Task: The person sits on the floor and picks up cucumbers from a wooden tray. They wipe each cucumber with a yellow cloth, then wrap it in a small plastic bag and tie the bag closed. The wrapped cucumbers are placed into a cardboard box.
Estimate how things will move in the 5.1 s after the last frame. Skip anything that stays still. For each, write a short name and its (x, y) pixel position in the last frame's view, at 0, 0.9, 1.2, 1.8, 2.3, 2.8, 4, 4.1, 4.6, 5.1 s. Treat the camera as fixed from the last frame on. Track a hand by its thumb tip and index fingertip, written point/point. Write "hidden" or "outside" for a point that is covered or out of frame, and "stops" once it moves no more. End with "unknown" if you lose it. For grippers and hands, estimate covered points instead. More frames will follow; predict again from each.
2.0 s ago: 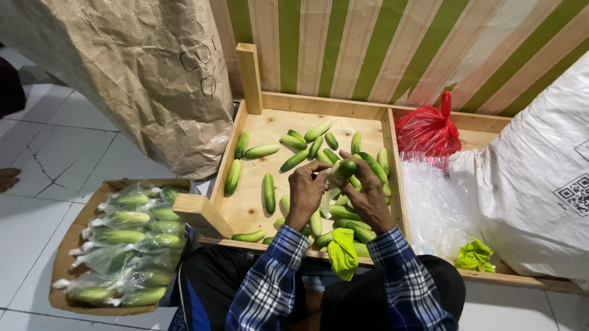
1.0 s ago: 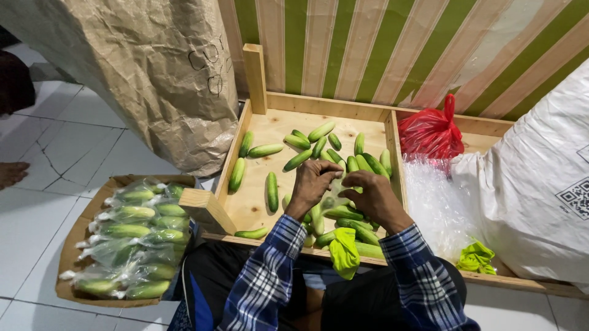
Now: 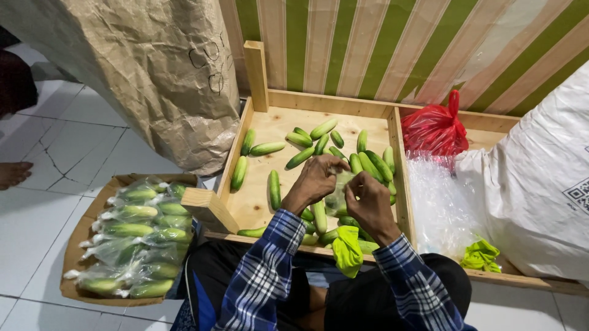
green cucumber: (336, 203) (344, 198) (341, 202) (345, 206) (344, 203) (342, 199) (343, 202) (345, 202) (349, 197) (351, 194)
small clear plastic bag: (337, 195) (345, 188) (343, 196) (346, 200) (345, 197) (345, 193) (345, 194) (347, 194) (350, 187) (352, 183)
left hand: (336, 176)/(352, 171) (340, 171)/(340, 169) (344, 181)/(346, 175) (343, 181)/(348, 180) (329, 180)/(338, 179) (344, 174)/(342, 169) (346, 167)/(349, 158) (346, 165)/(351, 162) (348, 160)/(354, 160) (347, 158)/(352, 159)
right hand: (345, 188)/(350, 190) (352, 183)/(351, 182) (355, 186)/(359, 185) (361, 193)/(361, 189) (364, 196)/(361, 188) (363, 187)/(360, 177) (360, 167)/(361, 165) (361, 166)/(361, 165) (359, 165)/(361, 159) (359, 168)/(364, 166)

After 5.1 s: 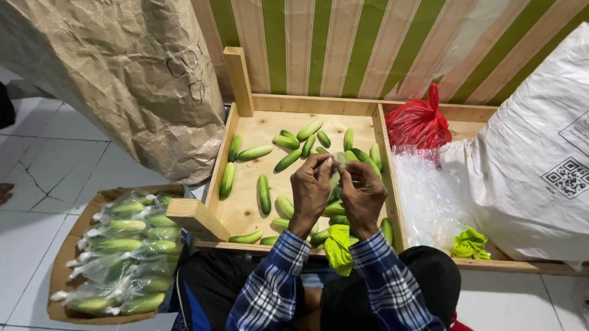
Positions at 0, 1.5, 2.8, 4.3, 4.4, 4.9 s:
green cucumber: (335, 193) (336, 193) (334, 196) (331, 209) (329, 212) (331, 218)
small clear plastic bag: (336, 182) (338, 182) (336, 187) (337, 188) (335, 190) (331, 212)
left hand: (329, 158)/(334, 158) (338, 164)/(336, 161) (344, 165)/(339, 164) (337, 163)/(343, 182) (338, 164)/(346, 181) (341, 167)/(345, 185)
right hand: (342, 167)/(346, 165) (347, 162)/(349, 159) (346, 166)/(349, 162) (336, 166)/(337, 157) (337, 168)/(337, 158) (343, 172)/(342, 166)

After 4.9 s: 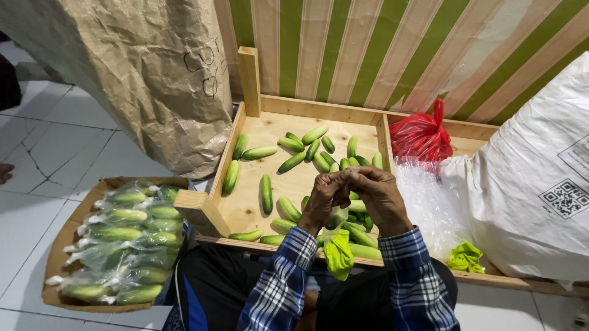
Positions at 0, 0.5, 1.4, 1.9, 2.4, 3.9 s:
green cucumber: (335, 219) (328, 199) hidden hidden hidden (332, 203)
small clear plastic bag: (336, 213) (330, 192) (338, 188) (336, 195) stops
left hand: (348, 170)/(351, 188) (319, 162)/(334, 162) (335, 176)/(335, 183) (329, 189)/(322, 191) (331, 186)/(325, 195) (324, 187)/(329, 179)
right hand: (350, 175)/(349, 169) (340, 170)/(344, 167) (339, 187)/(343, 181) (336, 192)/(340, 186) (334, 193)/(337, 188) (335, 185)/(334, 178)

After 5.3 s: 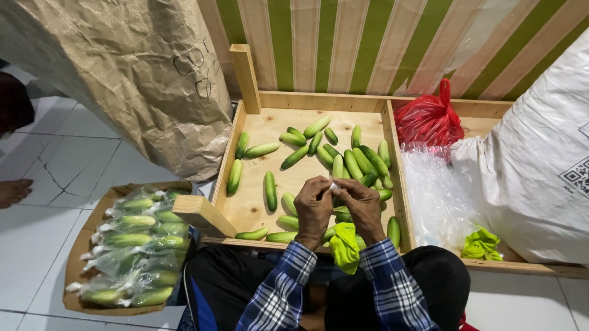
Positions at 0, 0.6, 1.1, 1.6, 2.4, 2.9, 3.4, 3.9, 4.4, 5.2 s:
green cucumber: hidden hidden (340, 205) (336, 205) (333, 208) (335, 208) (338, 199) (335, 199) (333, 201) (324, 197)
small clear plastic bag: (334, 189) (335, 192) (339, 197) (336, 197) (336, 199) (337, 199) (338, 191) (335, 193) (333, 194) (321, 192)
left hand: (329, 184)/(332, 182) (330, 191)/(337, 182) (335, 193)/(339, 186) (334, 190)/(331, 185) (336, 192)/(332, 186) (335, 191)/(336, 183) (336, 187)/(336, 185) (326, 184)/(328, 187) (321, 183)/(324, 187) (299, 180)/(304, 181)
right hand: (330, 191)/(332, 179) (338, 190)/(337, 183) (338, 193)/(334, 187) (335, 195)/(333, 187) (337, 196)/(333, 196) (340, 197)/(334, 195) (340, 187)/(334, 182) (341, 191)/(349, 182) (339, 191)/(346, 183) (340, 183)/(321, 179)

